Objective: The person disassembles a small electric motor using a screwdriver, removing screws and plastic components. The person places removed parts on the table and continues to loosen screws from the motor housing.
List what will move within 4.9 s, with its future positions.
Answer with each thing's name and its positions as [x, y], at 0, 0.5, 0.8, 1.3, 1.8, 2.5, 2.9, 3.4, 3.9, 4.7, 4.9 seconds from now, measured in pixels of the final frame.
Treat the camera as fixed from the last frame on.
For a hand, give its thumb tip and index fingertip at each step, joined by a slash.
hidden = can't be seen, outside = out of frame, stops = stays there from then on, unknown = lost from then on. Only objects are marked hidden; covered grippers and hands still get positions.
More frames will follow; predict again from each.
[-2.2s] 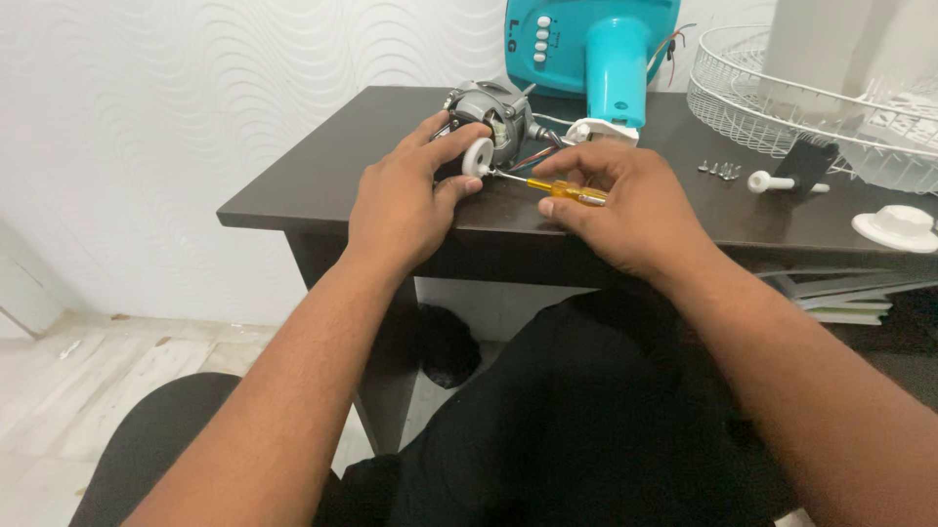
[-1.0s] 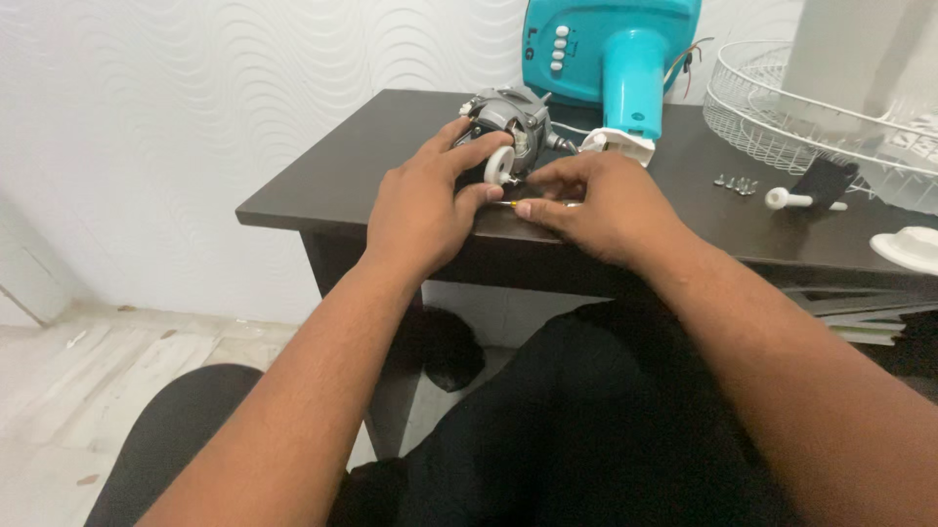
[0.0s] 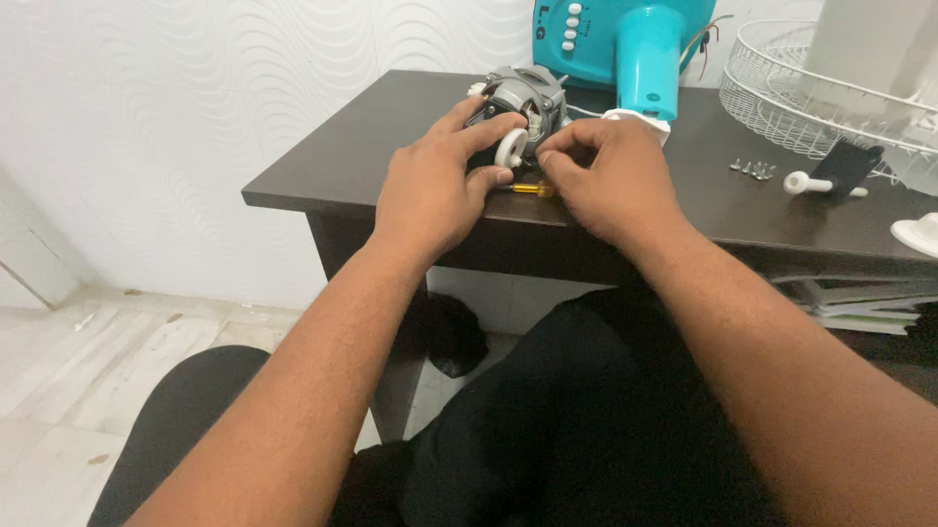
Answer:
small metal screw: [538, 158] [568, 170] [568, 170] [568, 170] [568, 170] [568, 170] [568, 170] [688, 172] [705, 170] [733, 167] [741, 166]
right hand: [548, 160]/[548, 160] [621, 134]/[600, 125] [604, 134]/[589, 140] [552, 153]/[566, 182] [585, 149]/[608, 201] [643, 170]/[663, 179] [603, 191]/[625, 197] [618, 182]/[663, 196] [648, 169]/[698, 200] [708, 108]/[698, 159] outside/[750, 15]

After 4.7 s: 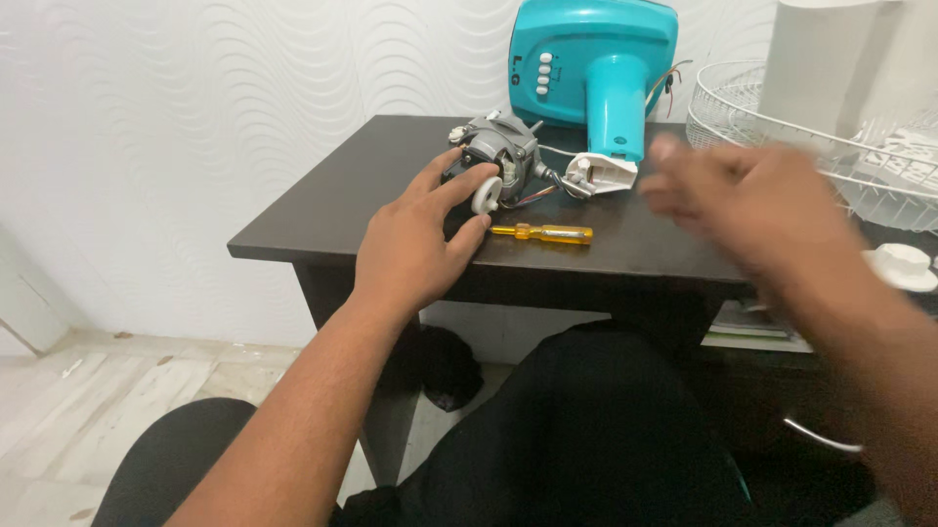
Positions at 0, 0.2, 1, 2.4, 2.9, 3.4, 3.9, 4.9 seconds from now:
small white plastic crank disc: [487, 196] [487, 189] [484, 194] [489, 196] [489, 197] [497, 197] [512, 187] [523, 189]
left hand: [483, 221]/[491, 168] [487, 215]/[492, 159] [484, 221]/[490, 164] [485, 226]/[491, 169] [482, 232]/[487, 170] [453, 237]/[487, 170] [473, 224]/[485, 169] [482, 187]/[452, 132]
right hand: [665, 158]/[662, 201] [754, 16]/[693, 80] [603, 95]/[617, 97] [538, 233]/[547, 229] [520, 245]/[536, 193] [493, 232]/[521, 177] [505, 214]/[535, 183] [514, 218]/[544, 176]

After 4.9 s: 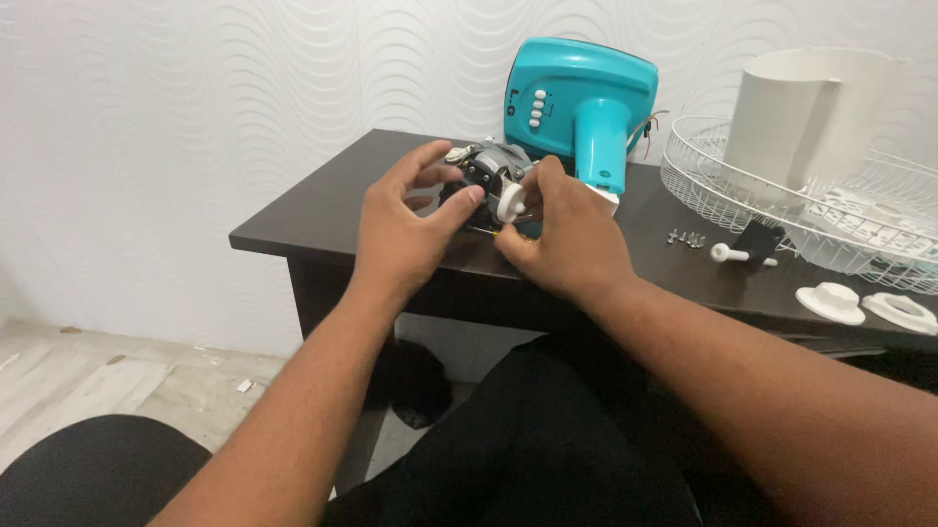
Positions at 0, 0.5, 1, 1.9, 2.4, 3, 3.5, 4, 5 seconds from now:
small white plastic crank disc: [511, 202] [493, 206] [481, 208] [474, 218] [478, 222] [518, 190] [535, 191] [525, 187] [536, 190]
left hand: [474, 197]/[450, 146] [493, 227]/[467, 168] [481, 215]/[464, 165] [472, 221]/[458, 169] [479, 222]/[459, 171] [471, 207]/[462, 172] [433, 184]/[429, 165] [492, 183]/[451, 156] [471, 189]/[470, 168]
right hand: [502, 228]/[531, 191] [491, 232]/[511, 189] [493, 239]/[503, 179] [484, 250]/[483, 200] [483, 250]/[485, 206] [511, 203]/[534, 186] [529, 205]/[539, 182] [538, 201]/[530, 178] [547, 195]/[543, 164]

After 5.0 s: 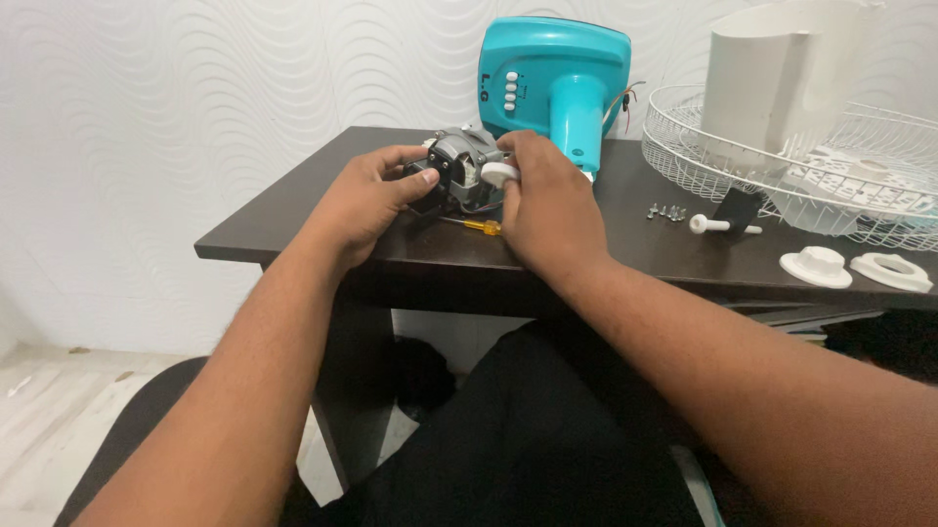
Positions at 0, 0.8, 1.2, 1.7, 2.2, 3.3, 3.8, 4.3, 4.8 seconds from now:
grey electric fan motor: [459, 168] [454, 166] [459, 162] [460, 162] [458, 164] [417, 153] [399, 155] stops
small white plastic crank disc: [498, 173] [513, 169] [628, 228] [616, 240] [635, 235] [645, 234] stops
left hand: [434, 176]/[435, 155] [419, 161]/[416, 155] [422, 164]/[416, 161] [422, 161]/[421, 165] [421, 164]/[417, 164] [370, 155]/[357, 134] [481, 176]/[474, 139] [558, 168]/[511, 173] [516, 176]/[479, 177]
right hand: [511, 178]/[505, 146] [525, 160]/[519, 142] [643, 226]/[656, 214] [635, 220]/[647, 227] [620, 241]/[648, 219] [629, 235]/[643, 226] [636, 238]/[634, 227] [634, 239]/[630, 231] [635, 238]/[630, 234]

